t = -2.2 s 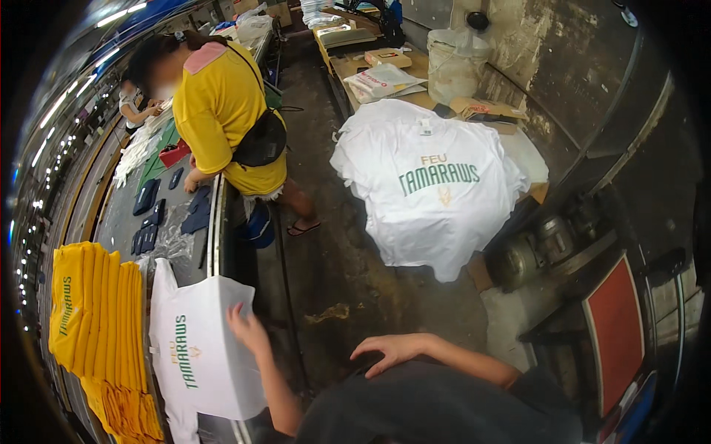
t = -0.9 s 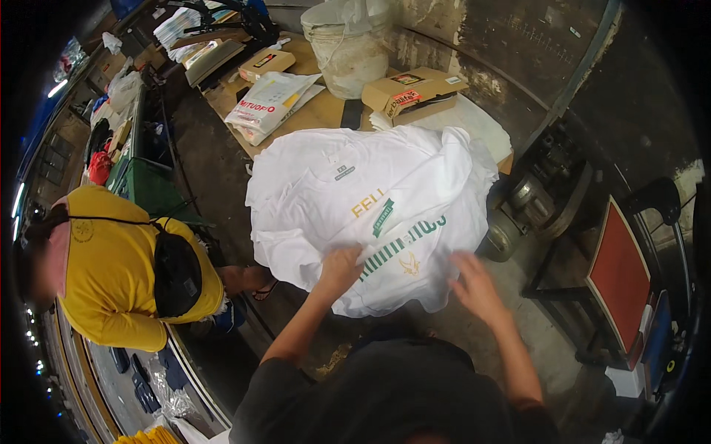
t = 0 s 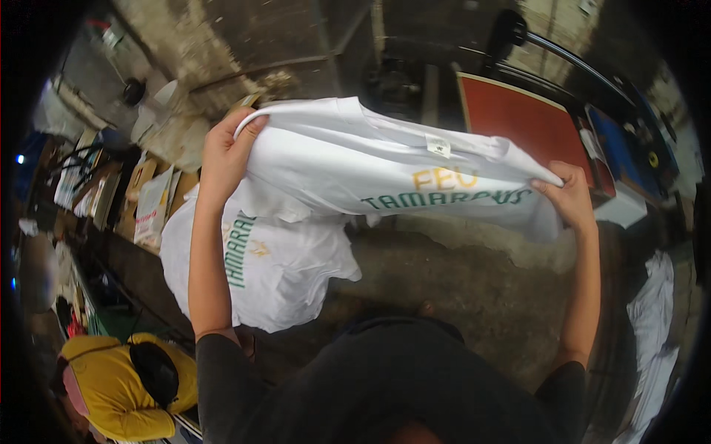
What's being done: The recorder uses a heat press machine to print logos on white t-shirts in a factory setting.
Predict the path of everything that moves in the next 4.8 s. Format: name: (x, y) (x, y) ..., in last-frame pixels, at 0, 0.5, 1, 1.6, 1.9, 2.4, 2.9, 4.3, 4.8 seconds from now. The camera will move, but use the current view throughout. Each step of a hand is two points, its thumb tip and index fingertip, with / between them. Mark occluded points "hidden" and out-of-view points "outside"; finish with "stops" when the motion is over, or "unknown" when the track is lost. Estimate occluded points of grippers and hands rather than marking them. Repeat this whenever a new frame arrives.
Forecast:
white FEU Tamaraws t-shirt: (417, 183) (508, 233) (544, 195) (545, 133) (526, 134) (522, 140) (519, 144) stops
left hand: (265, 119)/(264, 124) (438, 150)/(438, 142) (443, 109)/(447, 110) (470, 49)/(464, 46) (478, 104)/(471, 99) (463, 141)/(460, 144) (487, 145)/(480, 133) (486, 146)/(476, 132) (479, 162)/(471, 146)
right hand: (537, 180)/(549, 185) (602, 263)/(604, 259) (643, 237)/(643, 233) (630, 112)/(634, 111) (581, 129)/(586, 123) (583, 185)/(585, 186) (598, 191)/(601, 187) (652, 200)/(657, 195) (636, 177)/(640, 175)

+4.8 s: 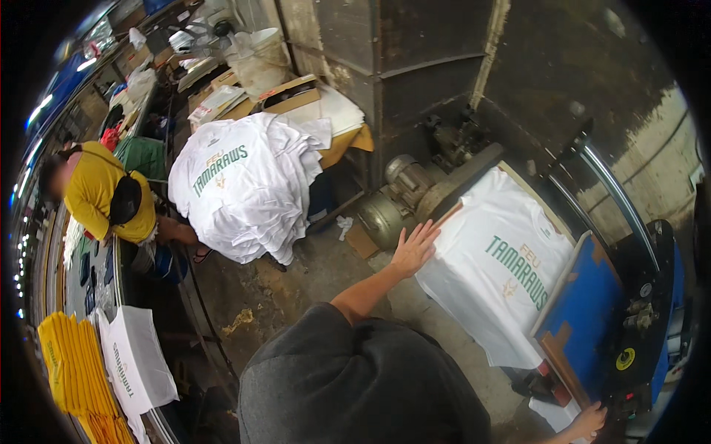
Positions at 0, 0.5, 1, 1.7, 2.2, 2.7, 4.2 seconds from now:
white FEU Tamaraws t-shirt: (555, 414) (555, 414) (555, 414) (555, 414) (555, 414) (555, 414) outside
left hand: (432, 251)/(436, 232) (309, 306)/(304, 307) (368, 272)/(363, 275) (360, 286)/(353, 287) (427, 343)/(420, 340) (526, 398)/(527, 390) outside
right hand: (598, 406)/(606, 407) (580, 387)/(583, 385) (572, 342)/(574, 343) (567, 333)/(608, 346) (549, 356)/(576, 343) outside (194, 395)/(195, 398)

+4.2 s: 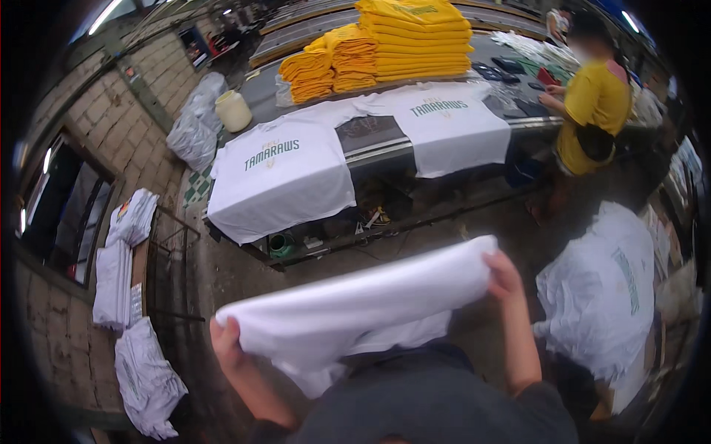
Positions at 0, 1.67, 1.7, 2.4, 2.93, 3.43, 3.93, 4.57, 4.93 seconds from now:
white FEU Tamaraws t-shirt: (355, 305) (440, 94) (440, 98) (439, 108) (445, 147) stops
left hand: (229, 319)/(240, 310) (406, 121)/(408, 129) (408, 127)/(410, 135) (373, 114)/(372, 119) (377, 123)/(369, 120) (366, 230)/(356, 227) (399, 346)/(390, 348) (325, 375)/(320, 378) (338, 397)/(341, 398)
right hand: (480, 259)/(472, 254) (505, 104)/(503, 106) (505, 111)/(504, 114) (474, 95)/(480, 96) (483, 95)/(489, 88) (383, 142)/(374, 135) (351, 249)/(334, 252) (245, 310)/(239, 317) (201, 323)/(198, 327)

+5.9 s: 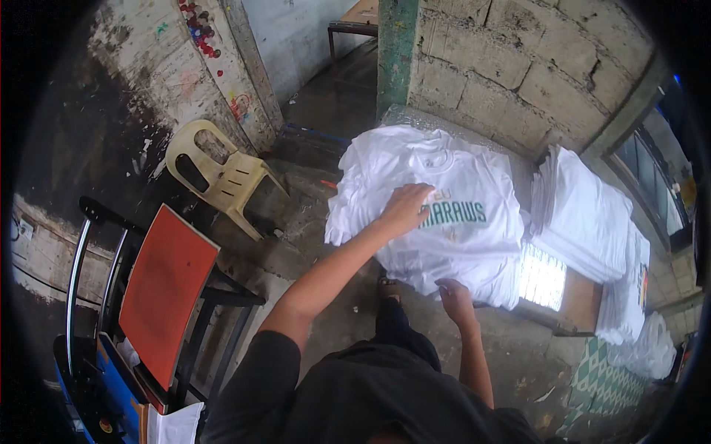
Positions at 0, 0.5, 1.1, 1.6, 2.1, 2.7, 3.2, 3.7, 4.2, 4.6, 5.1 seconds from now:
white FEU Tamaraws t-shirt: (442, 215) (432, 229) (426, 253) (247, 287) (211, 343) (180, 293) (199, 298) stops
left hand: (429, 210)/(431, 188) (352, 161)/(344, 157) (333, 222)/(328, 220) (145, 373)/(144, 373) (166, 441)/(159, 435) (117, 325)/(107, 327) (151, 332)/(142, 335) (146, 295)/(139, 290) (170, 334)/(160, 332) (192, 362)/(193, 366) (233, 423)/(238, 422)
right hand: (443, 287)/(439, 282) (481, 183)/(477, 174) (461, 173)/(454, 168) (288, 126)/(288, 121) (196, 217)/(200, 212) (137, 207)/(134, 196) (171, 246)/(162, 238) (156, 267)/(148, 262) (157, 249)/(149, 243) (135, 298)/(125, 296) (131, 443)/outside

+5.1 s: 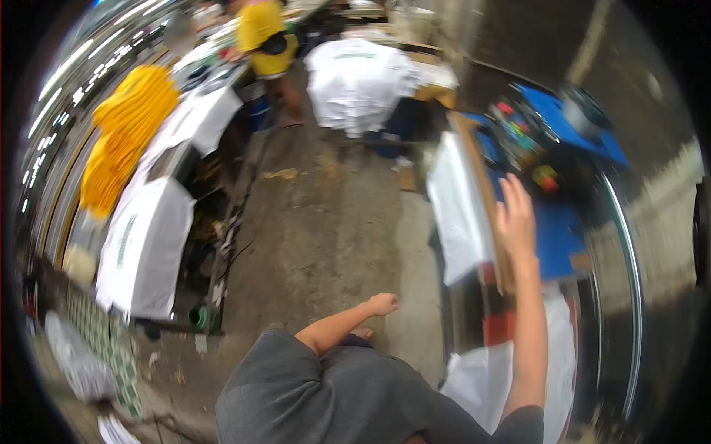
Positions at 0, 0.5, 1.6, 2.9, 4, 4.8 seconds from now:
white FEU Tamaraws t-shirt: (458, 211) (458, 211) (458, 211) (458, 211) (458, 211) (387, 162)
blue and black heat press head: (539, 172) (544, 156) (569, 329) (565, 388) stops
left hand: (399, 307)/(396, 305) (256, 339)/(255, 341) (370, 358)/(373, 348) (309, 360)/(310, 357) (301, 256)/(306, 256) (342, 197)/(344, 201)
right hand: (506, 206)/(507, 183) (490, 164)/(499, 143) (525, 360)/(538, 355) outside (462, 253)/(473, 259) (411, 74)/(388, 84)

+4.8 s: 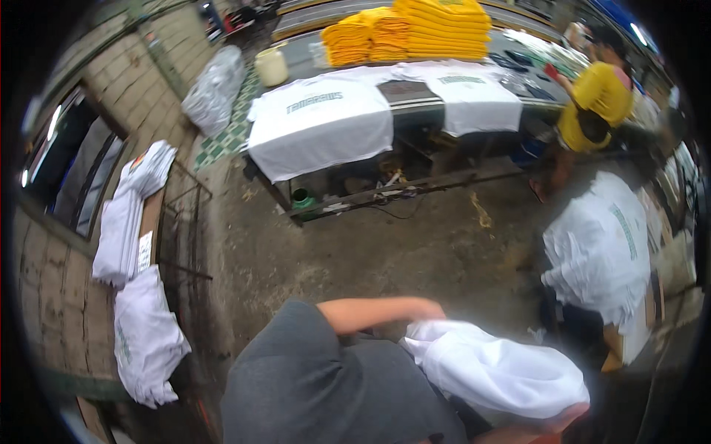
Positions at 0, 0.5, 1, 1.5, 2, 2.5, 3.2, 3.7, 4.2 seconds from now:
white FEU Tamaraws t-shirt: (494, 372) (441, 252) (290, 175) (286, 71) (299, 76) (318, 115) (316, 119) (331, 106) (331, 106)
left hand: (444, 329)/(444, 331) (376, 257)/(385, 263) (177, 165)/(185, 159) (213, 62)/(219, 62) (232, 92)/(234, 96) (258, 157)/(258, 162) (253, 110)/(254, 114) (324, 95)/(323, 86) (384, 113)/(381, 106)
right hand: (585, 408)/(568, 384) (517, 218)/(472, 193) (432, 117)/(434, 122) (365, 11)/(364, 14) (366, 44)/(366, 49) (381, 108)/(387, 113) (373, 68)/(392, 64) (426, 129)/(438, 123) (430, 213)/(434, 206)

